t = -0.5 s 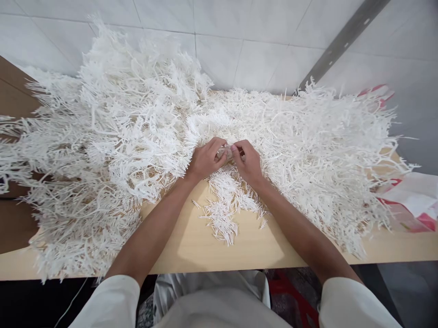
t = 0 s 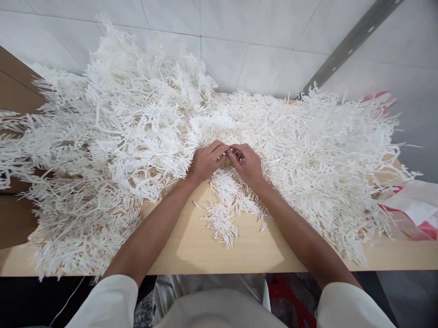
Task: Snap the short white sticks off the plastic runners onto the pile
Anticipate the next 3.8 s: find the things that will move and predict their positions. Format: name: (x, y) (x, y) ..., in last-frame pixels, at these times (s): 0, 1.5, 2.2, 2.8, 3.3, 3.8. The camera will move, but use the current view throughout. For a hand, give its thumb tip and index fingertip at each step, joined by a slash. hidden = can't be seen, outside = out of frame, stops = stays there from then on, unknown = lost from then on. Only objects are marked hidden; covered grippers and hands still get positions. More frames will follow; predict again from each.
left hand: (225, 152)/(228, 150) (227, 161)/(227, 162) (224, 152)/(221, 154) (220, 152)/(225, 148) (223, 153)/(227, 150) (221, 153)/(227, 151)
right hand: (228, 154)/(229, 147) (233, 161)/(238, 163) (235, 165)/(236, 168) (233, 159)/(234, 144) (229, 154)/(228, 151) (229, 154)/(229, 159)

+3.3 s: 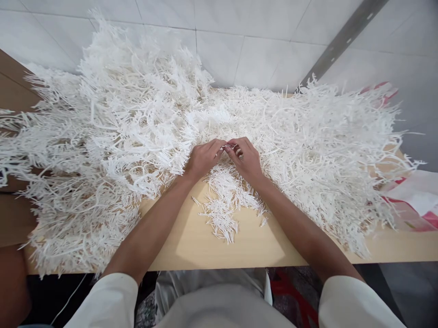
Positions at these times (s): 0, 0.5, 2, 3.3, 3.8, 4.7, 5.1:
small white plastic runner: (225, 148) (226, 149) (225, 147) (225, 152) (223, 156) (225, 148) (224, 149)
right hand: (228, 149)/(227, 146) (228, 148)/(227, 154) (227, 151)/(229, 150) (228, 153)/(229, 157) (225, 161)/(226, 166) (227, 149)/(229, 149) (227, 152)/(228, 154)

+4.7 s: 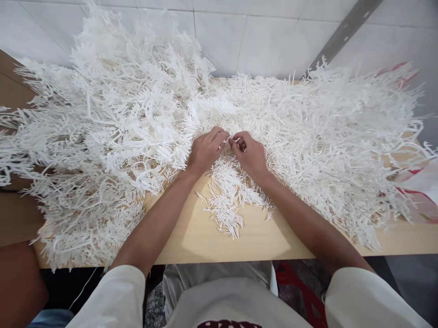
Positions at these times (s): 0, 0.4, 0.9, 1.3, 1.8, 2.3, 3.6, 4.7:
left hand: (224, 138)/(227, 137) (226, 140)/(226, 139) (227, 140)/(222, 142) (227, 140)/(226, 139) (228, 142)/(225, 144) (227, 141)/(227, 140) (230, 142)/(225, 147) (228, 142)/(225, 145)
right hand: (230, 141)/(233, 141) (231, 144)/(231, 147) (231, 149)/(233, 151) (229, 140)/(232, 150) (232, 141)/(231, 147) (231, 139)/(232, 137) (235, 143)/(236, 149) (232, 146)/(233, 152)

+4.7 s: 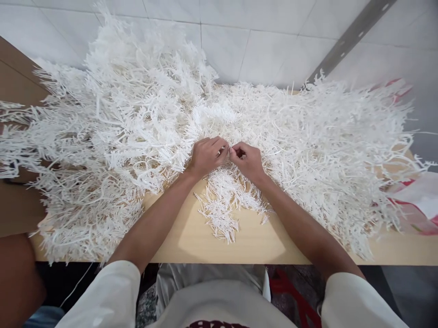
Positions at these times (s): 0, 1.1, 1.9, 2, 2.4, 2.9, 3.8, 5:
small white plastic runner: (228, 149) (227, 142) (231, 143) (231, 144) (232, 149) (210, 134) (231, 153) (227, 147)
left hand: (228, 146)/(225, 149) (229, 145)/(226, 142) (229, 146)/(228, 144) (229, 146)/(227, 145) (228, 150)/(226, 152) (221, 138)/(219, 142) (229, 152)/(227, 151) (227, 147)/(226, 146)
right hand: (231, 151)/(233, 156) (233, 145)/(228, 142) (233, 145)/(231, 143) (234, 146)/(233, 146) (235, 153)/(238, 153) (234, 170)/(239, 172) (238, 153)/(239, 158) (233, 153)/(234, 159)

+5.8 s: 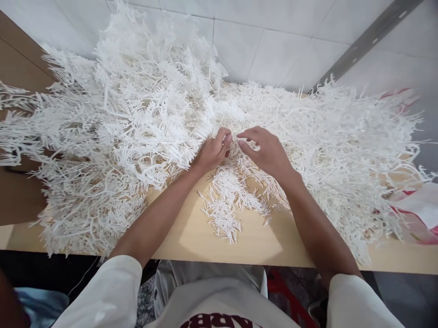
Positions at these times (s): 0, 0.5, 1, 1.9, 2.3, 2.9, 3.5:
small white plastic runner: (233, 139) (231, 143) (222, 135) (232, 145) (222, 136) (230, 145) hidden
left hand: (232, 137)/(231, 138) (232, 147)/(233, 144) (229, 138)/(230, 138) (237, 140)/(235, 141) (226, 130)/(227, 132) (225, 131)/(228, 131) (240, 143)/(233, 131)
right hand: (243, 142)/(238, 138) (241, 150)/(239, 158) (235, 159)/(238, 172) (237, 150)/(241, 158) (230, 170)/(235, 179) (237, 146)/(239, 151) (256, 134)/(256, 140)

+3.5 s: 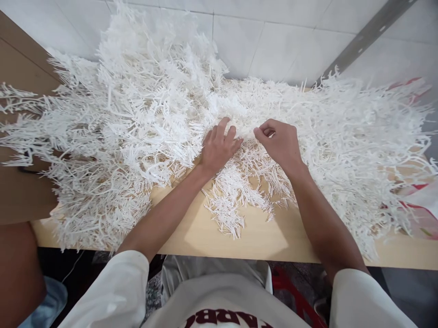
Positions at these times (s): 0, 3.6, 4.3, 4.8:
left hand: (241, 139)/(234, 128) (237, 141)/(237, 141) (239, 138)/(237, 133) (223, 116)/(225, 128)
right hand: (257, 130)/(257, 136) (260, 129)/(253, 123) (273, 108)/(276, 105) (251, 134)/(250, 116)

